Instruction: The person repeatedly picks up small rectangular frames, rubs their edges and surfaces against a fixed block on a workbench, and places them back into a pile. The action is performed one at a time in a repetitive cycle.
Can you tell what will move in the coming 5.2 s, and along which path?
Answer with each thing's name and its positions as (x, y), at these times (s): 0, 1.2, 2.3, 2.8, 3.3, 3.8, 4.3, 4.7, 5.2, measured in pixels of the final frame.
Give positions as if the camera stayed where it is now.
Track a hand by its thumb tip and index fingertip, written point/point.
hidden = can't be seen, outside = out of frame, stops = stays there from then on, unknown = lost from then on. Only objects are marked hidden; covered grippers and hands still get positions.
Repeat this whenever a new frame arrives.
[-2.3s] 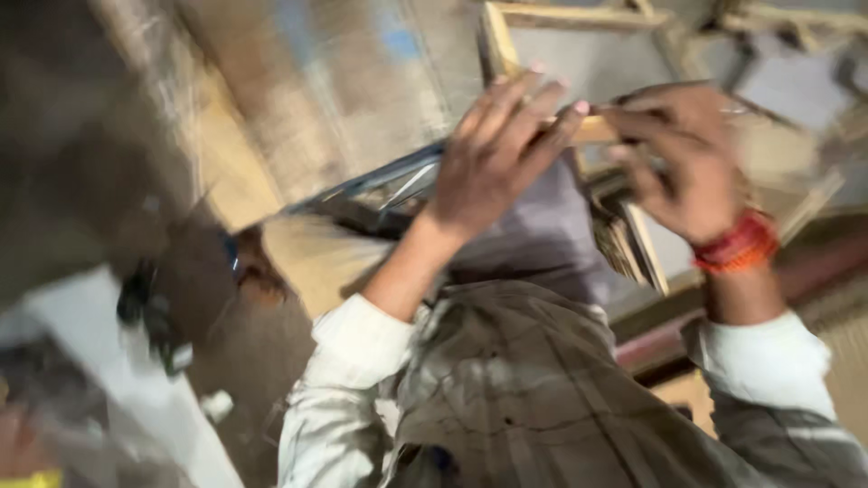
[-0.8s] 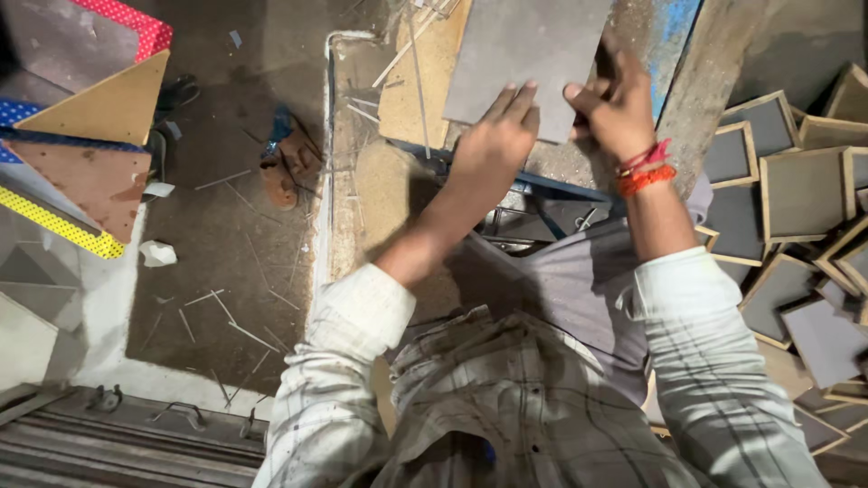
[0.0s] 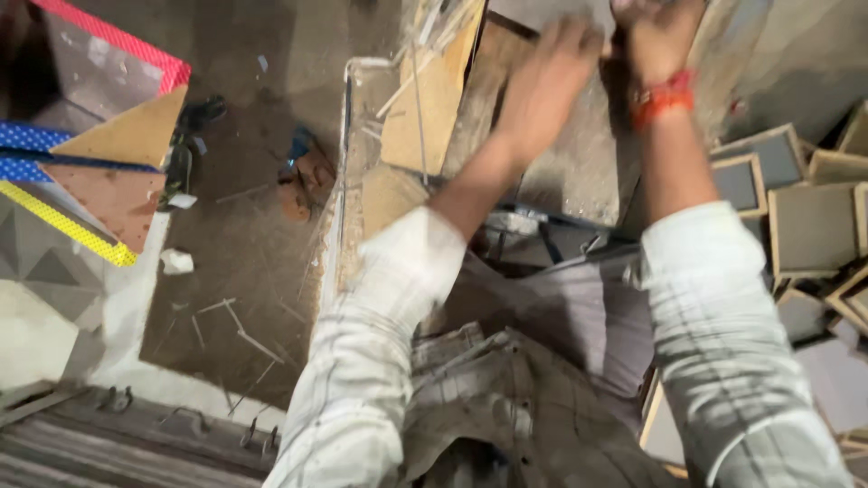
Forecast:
wooden frame with light grey backing: (545, 11) (547, 108) (574, 39) (668, 69) (746, 254) hidden hidden hidden hidden
wooden frame with light grey backing: (663, 428) (663, 428) (663, 428) (663, 428) (663, 428) (663, 428) (694, 399) (799, 251) (527, 150)
left hand: (579, 63)/(591, 31) (507, 175)/(535, 146) (559, 48)/(569, 26) (583, 144)/(605, 132) (666, 307)/(706, 295) (653, 330)/(699, 302) (652, 350)/(697, 331) (660, 252)/(699, 227) (490, 227)/(490, 196)

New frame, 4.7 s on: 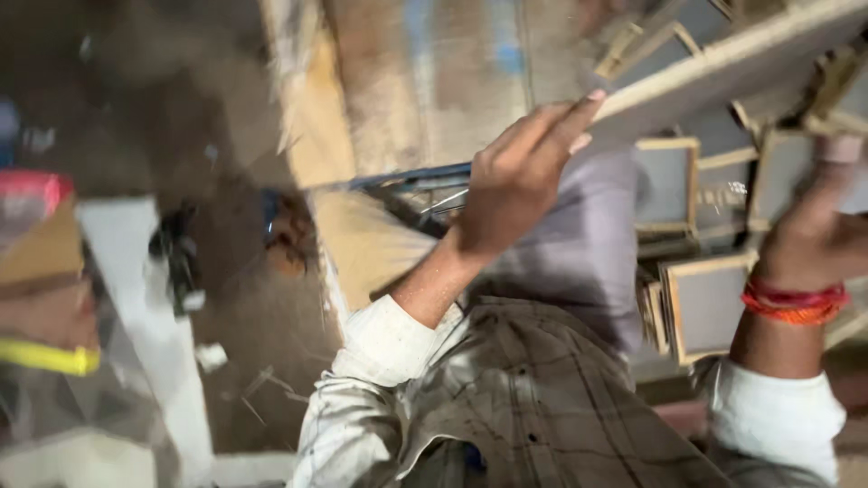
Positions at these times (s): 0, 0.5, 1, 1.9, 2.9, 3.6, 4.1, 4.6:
wooden frame with light grey backing: (719, 75) (432, 108) (401, 86) (393, 74) (398, 59) (390, 28) outside outside
left hand: (576, 141)/(596, 97) (427, 196)/(412, 166) (424, 181)/(433, 147) (422, 174)/(428, 139) (427, 157)/(437, 123) (421, 108)/(431, 71) (420, 7)/outside (470, 71)/(451, 58)
right hand: (809, 154)/(839, 123) (482, 150)/(488, 91) (453, 125)/(457, 63) (442, 114)/(448, 50) (452, 99)/(462, 39) (440, 46)/outside outside (499, 4)/outside

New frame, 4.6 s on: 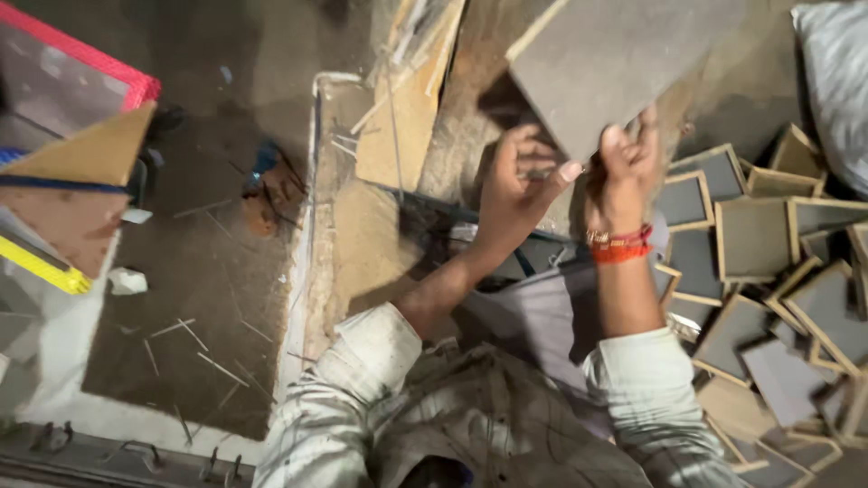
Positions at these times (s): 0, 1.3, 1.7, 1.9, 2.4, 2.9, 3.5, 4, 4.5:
wooden frame with light grey backing: (617, 57) (514, 111) (524, 84) (532, 65) (602, 55) (714, 182) hidden hidden hidden
wooden frame with wood-grain backing: hidden hidden (633, 418) (633, 418) (633, 418) (633, 418) (633, 418) (658, 415) (742, 222)
left hand: (573, 169)/(554, 146) (488, 171)/(501, 154) (500, 137)/(519, 113) (506, 107)/(530, 84) (585, 119)/(593, 87) (615, 224)/(633, 209) (634, 323)/(679, 278) (607, 334)/(641, 313) (593, 234)/(613, 200)
right hand: (610, 123)/(653, 84) (574, 153)/(603, 107) (583, 114)/(615, 69) (590, 81)/(620, 37) (653, 80)/(698, 44) (721, 240)/(754, 217) (788, 335)/(775, 324) (610, 387)/(634, 394) (742, 309)/(793, 308)

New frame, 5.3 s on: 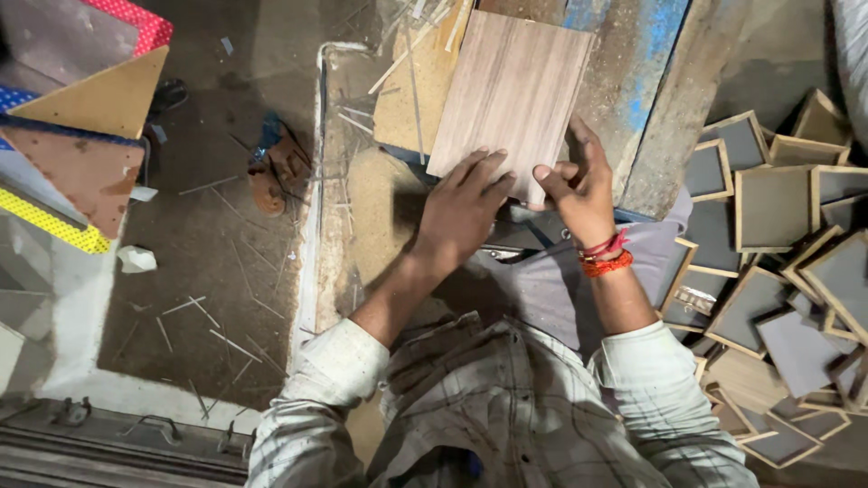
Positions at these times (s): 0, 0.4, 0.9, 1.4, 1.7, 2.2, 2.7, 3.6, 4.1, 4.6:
wooden frame with wood-grain backing: (511, 106) (514, 81) (523, 42) outside (661, 57) (697, 155) (538, 103) (538, 44) (557, 12) (643, 35)
left hand: (490, 201)/(512, 175) (488, 181)/(513, 151) (519, 98)/(541, 74) unknown
right hand: (539, 170)/(571, 113) (544, 144)/(576, 88) (560, 70)/(595, 15) outside (618, 148)/(665, 107) (721, 180)/(787, 143) (603, 153)/(634, 97) (600, 79)/(630, 26) (619, 2)/outside (683, 87)/(727, 45)

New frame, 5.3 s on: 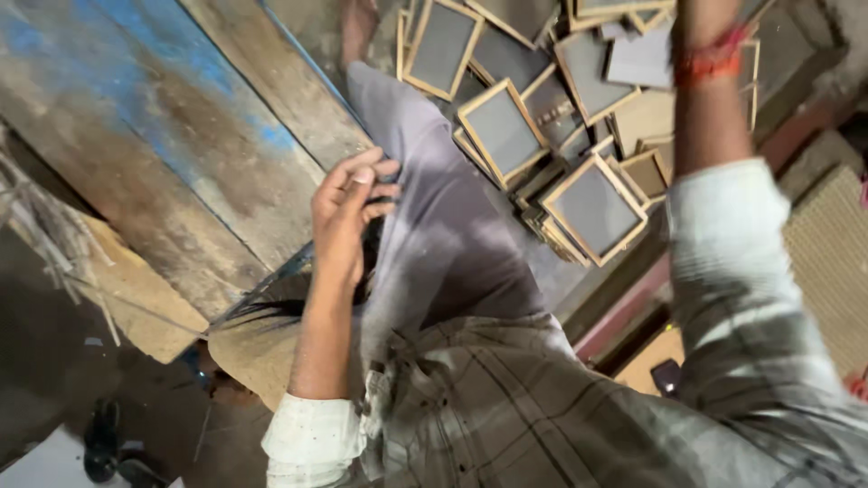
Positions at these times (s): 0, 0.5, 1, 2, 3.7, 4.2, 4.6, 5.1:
wooden frame with dark blue-grey backing: (594, 209) (596, 203) (473, 108) (187, 197) (53, 75) (205, 69) (269, 99) (283, 175)
left hand: (367, 165)/(379, 148) (386, 209)/(386, 186) (430, 182)/(452, 147) (281, 248)/(248, 225) (168, 98)/(103, 39) (275, 243)/(266, 196) (260, 285)/(260, 241) (131, 236)/(171, 215)

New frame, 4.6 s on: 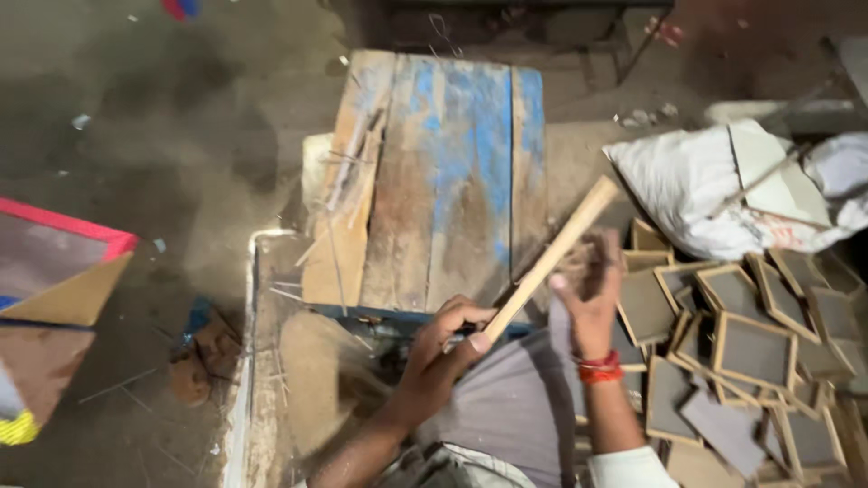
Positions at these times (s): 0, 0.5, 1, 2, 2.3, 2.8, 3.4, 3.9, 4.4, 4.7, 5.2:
wooden frame with dark blue-grey backing: (547, 264) (483, 294) (464, 269) (428, 235) (430, 214) (436, 175) (489, 211) (491, 219) (494, 219) (493, 219) (503, 214)
left hand: (484, 338)/(496, 317) (407, 254)/(426, 262) (465, 321)/(465, 289) (422, 282)/(430, 260) (425, 258)/(432, 235) (436, 198)/(441, 185) (417, 296)/(439, 304) (324, 300)/(357, 259) (332, 303)/(373, 280) (370, 308)/(385, 307) (477, 253)/(456, 216)
right hand: (554, 279)/(609, 236) (545, 313)/(556, 299) (520, 297)/(529, 273) (483, 258)/(495, 224) (479, 234)/(492, 202) (476, 180)/(488, 152) (532, 232)/(557, 200) (536, 248)/(554, 223) (538, 248)/(556, 224) (538, 248)/(559, 225) (542, 257)/(569, 232)

